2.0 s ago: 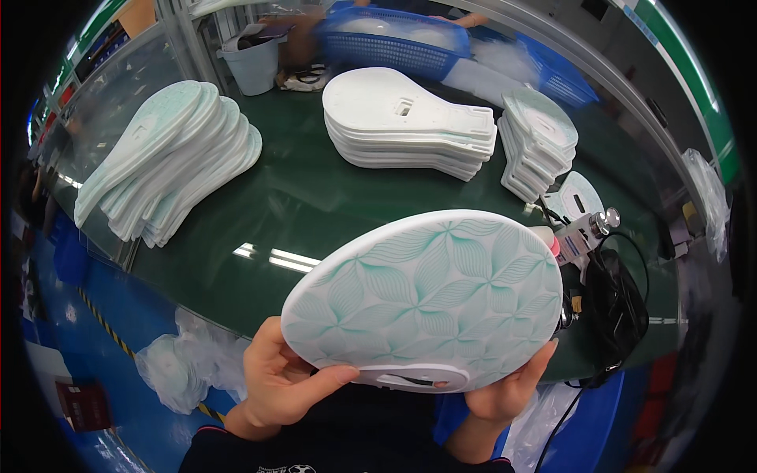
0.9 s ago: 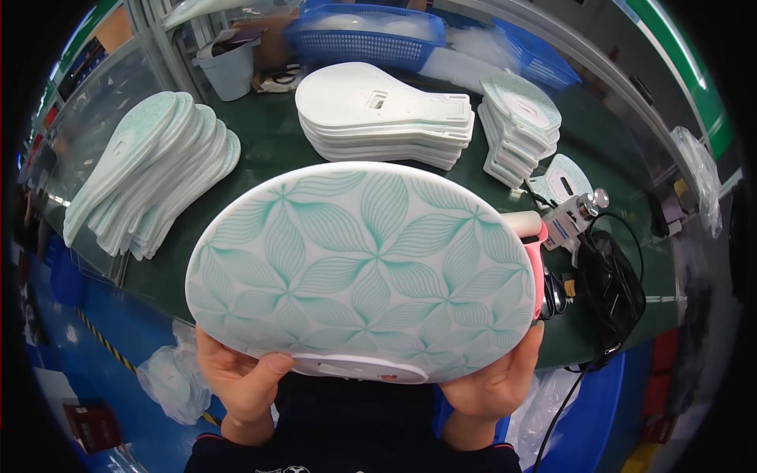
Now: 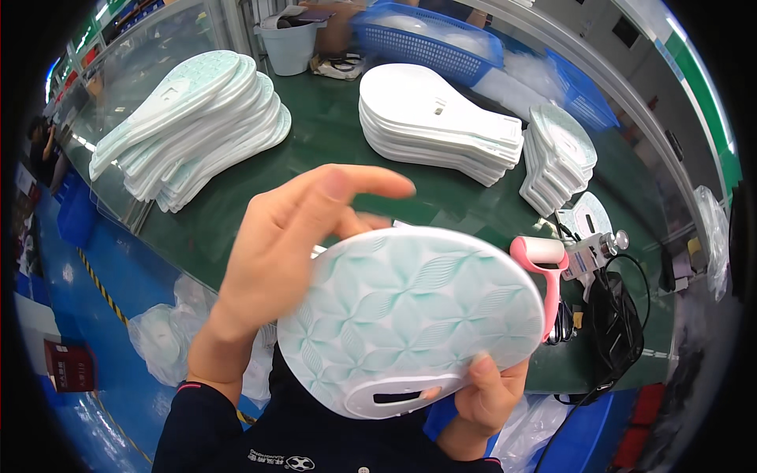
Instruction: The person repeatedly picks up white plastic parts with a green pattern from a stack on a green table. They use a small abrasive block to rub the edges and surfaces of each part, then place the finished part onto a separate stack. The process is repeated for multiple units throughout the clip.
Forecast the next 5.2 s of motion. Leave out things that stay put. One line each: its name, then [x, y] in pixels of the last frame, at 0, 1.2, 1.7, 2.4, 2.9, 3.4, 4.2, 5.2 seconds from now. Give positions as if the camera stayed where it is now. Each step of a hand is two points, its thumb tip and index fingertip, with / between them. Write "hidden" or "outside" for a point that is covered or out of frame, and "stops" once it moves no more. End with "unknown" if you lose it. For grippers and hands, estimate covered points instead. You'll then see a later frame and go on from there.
white paddle-shaped part with green leaf pattern: [408, 325] [411, 260] [416, 268] [508, 246] [507, 226] [391, 260] [357, 249] [363, 270]
pink lint roller: [548, 270] [548, 270] [548, 270] [548, 270] [548, 270] [548, 270] [477, 314] [552, 258]
left hand: [365, 193]/[395, 210] [314, 340]/[283, 242] [330, 311]/[302, 215] [380, 418]/[425, 358] [418, 359]/[392, 239] [363, 282]/[382, 241] [356, 290]/[376, 256] [368, 303]/[367, 267]
right hand: [481, 358]/[500, 298] [565, 335]/[530, 273] [519, 345]/[429, 271] [636, 216]/[540, 150] [538, 242]/[512, 188] [485, 277]/[479, 236] [505, 368]/[534, 344] [551, 288]/[556, 280]

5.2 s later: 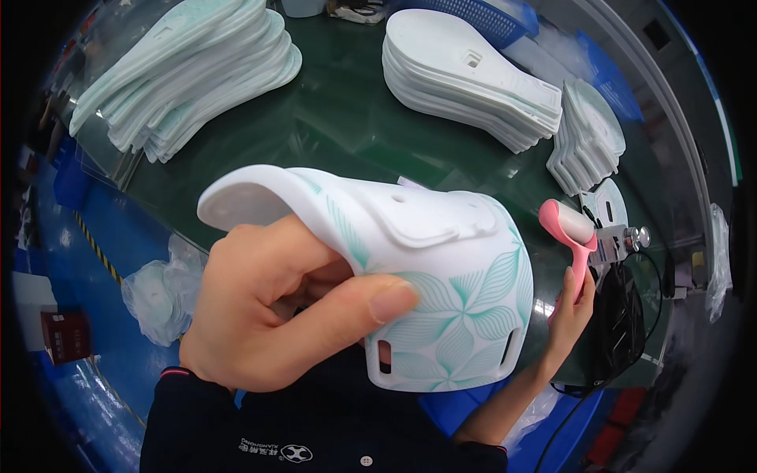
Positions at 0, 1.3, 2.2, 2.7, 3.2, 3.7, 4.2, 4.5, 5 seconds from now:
white paddle-shaped part with green leaf pattern: [408, 242] [412, 257] [428, 264] [428, 263] [435, 266] [445, 274] [437, 266] [435, 265] [440, 254]
small tan abrasive block: hidden hidden [489, 396] [484, 399] [501, 408] [501, 411] [493, 399] [495, 396] [513, 393]
left hand: [427, 301]/[404, 235] [387, 369]/[399, 246] [415, 367]/[412, 289] [414, 360]/[410, 287] [429, 391]/[412, 278] [422, 382]/[413, 343] [416, 374]/[416, 341] [417, 368]/[417, 335] [424, 362]/[437, 287]
right hand: [571, 274]/[575, 266] [518, 282]/[527, 283] [449, 364]/[484, 361] [465, 348]/[501, 349] [492, 399]/[535, 388] [462, 378]/[509, 375] [438, 376]/[489, 381] [436, 379]/[484, 383] [541, 397]/[571, 380]

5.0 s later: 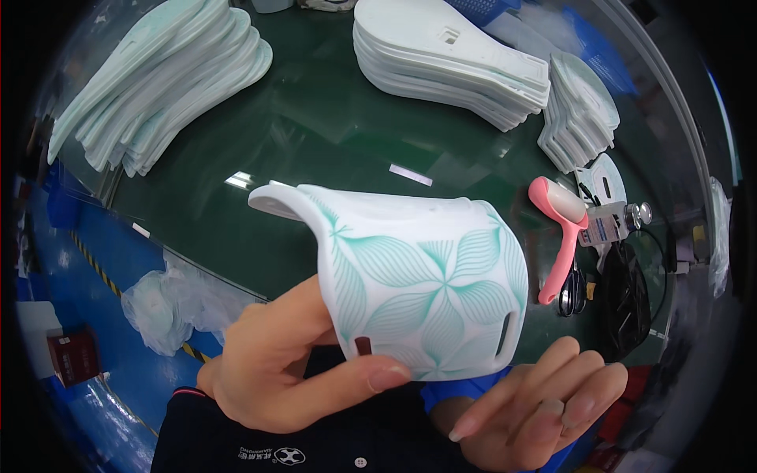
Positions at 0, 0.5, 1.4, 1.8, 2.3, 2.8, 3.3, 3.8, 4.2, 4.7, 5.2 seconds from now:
white paddle-shaped part with green leaf pattern: [414, 254] [413, 276] [412, 269] [408, 279] [417, 301] [410, 299] [410, 271] [429, 285] [510, 219] [412, 222] [434, 260]
small tan abrasive block: [503, 411] [523, 406] [502, 410] [544, 404] [514, 427] [506, 423] [575, 340] [527, 246] stops
left hand: [402, 376]/[412, 292] [408, 392]/[413, 314] [409, 379]/[413, 317] [412, 380]/[421, 340] [411, 387]/[423, 355] [410, 385]/[423, 351] [409, 373]/[415, 329] [417, 394]/[433, 353] [408, 366]/[403, 308] [272, 242]/[383, 182] [198, 227]/[341, 176]
right hand: [537, 410]/[572, 389] [549, 413]/[560, 385] [441, 382]/[495, 375] [545, 405]/[561, 394] [464, 385]/[513, 386] [454, 382]/[498, 380] [578, 332]/[592, 325] [553, 288]/[487, 259] [526, 295]/[504, 236] [473, 376]/[507, 321] [507, 348]/[439, 279]

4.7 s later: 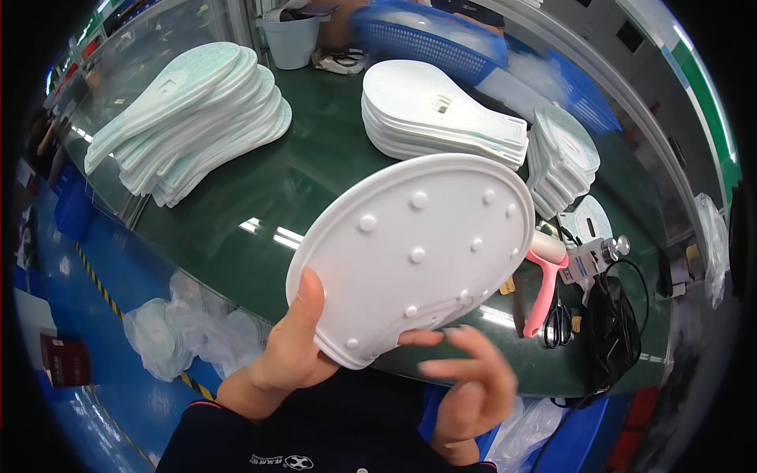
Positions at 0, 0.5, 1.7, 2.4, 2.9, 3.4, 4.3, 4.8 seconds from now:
white paddle-shaped part with green leaf pattern: [408, 260] [425, 290] [516, 258] [442, 349] [412, 345] [411, 355] [444, 356] [473, 331]
left hand: [316, 266]/[389, 233] [259, 252]/[359, 227] [414, 411]/[452, 376] [394, 374]/[390, 371] [390, 392]/[384, 330] [402, 395]/[374, 269] [405, 366]/[424, 322] [361, 348]/[358, 322]
right hand: [457, 383]/[482, 336] [486, 362]/[431, 312] [642, 227]/[563, 147] [503, 339]/[515, 281] [451, 365]/[488, 343] [479, 352]/[488, 338] [537, 372]/[510, 317] [470, 379]/[512, 322]

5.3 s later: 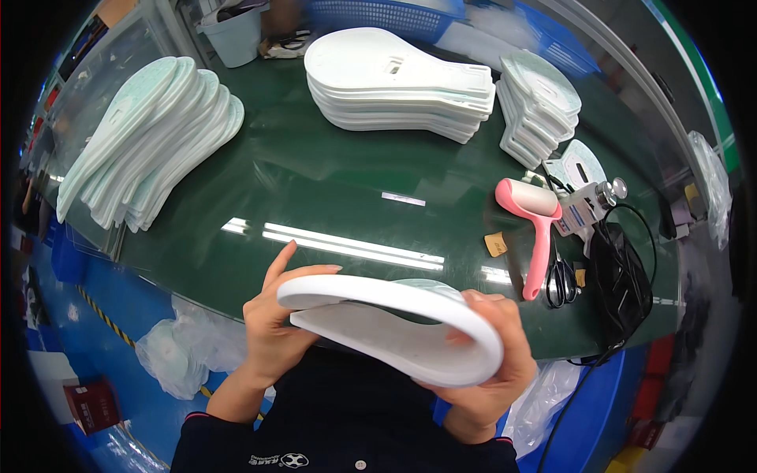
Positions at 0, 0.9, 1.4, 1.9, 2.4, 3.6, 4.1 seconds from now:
white paddle-shaped part with green leaf pattern: [402, 325] [470, 338] [378, 262] [383, 274] [413, 293] [422, 323] [422, 335]
small tan abrasive block: [496, 244] [496, 244] [496, 244] [507, 255] hidden [422, 413] [420, 405]
left hand: [337, 317]/[334, 291] [351, 358]/[351, 329] [341, 341]/[342, 315] [334, 342]/[341, 317] [348, 365]/[367, 339] [371, 372]/[386, 344] [370, 395]/[379, 363]
right hand: [419, 377]/[464, 304] [514, 362]/[532, 283] [440, 296]/[456, 225] [492, 253]/[507, 241] [557, 294]/[562, 282] [368, 384]/[397, 382] [413, 387]/[455, 391]

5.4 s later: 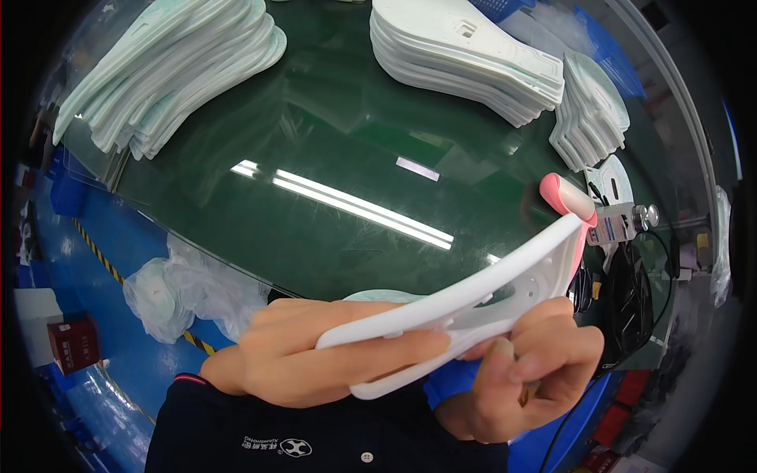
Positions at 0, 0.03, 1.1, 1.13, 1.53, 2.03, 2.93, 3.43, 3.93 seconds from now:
white paddle-shaped part with green leaf pattern: [479, 307] [481, 308] [490, 338] [488, 337] [485, 333] [468, 338] [474, 340] [460, 330] [470, 310]
small tan abrasive block: [520, 388] [526, 397] [516, 428] [508, 427] [518, 400] [474, 411] [509, 414] [494, 400] [613, 356]
left hand: [398, 359]/[434, 333] [398, 363]/[434, 338] [421, 378]/[414, 358] [424, 377]/[414, 358] [392, 382]/[405, 351] [397, 392]/[410, 364] [401, 383]/[404, 366] [392, 377]/[409, 355] [386, 382]/[403, 352]
right hand: [475, 352]/[522, 361] [482, 356]/[530, 366] [465, 392]/[510, 400] [462, 394]/[505, 404] [452, 372]/[510, 381] [494, 382]/[527, 395] [468, 397]/[495, 387] [436, 376]/[474, 367] [619, 356]/[619, 341]

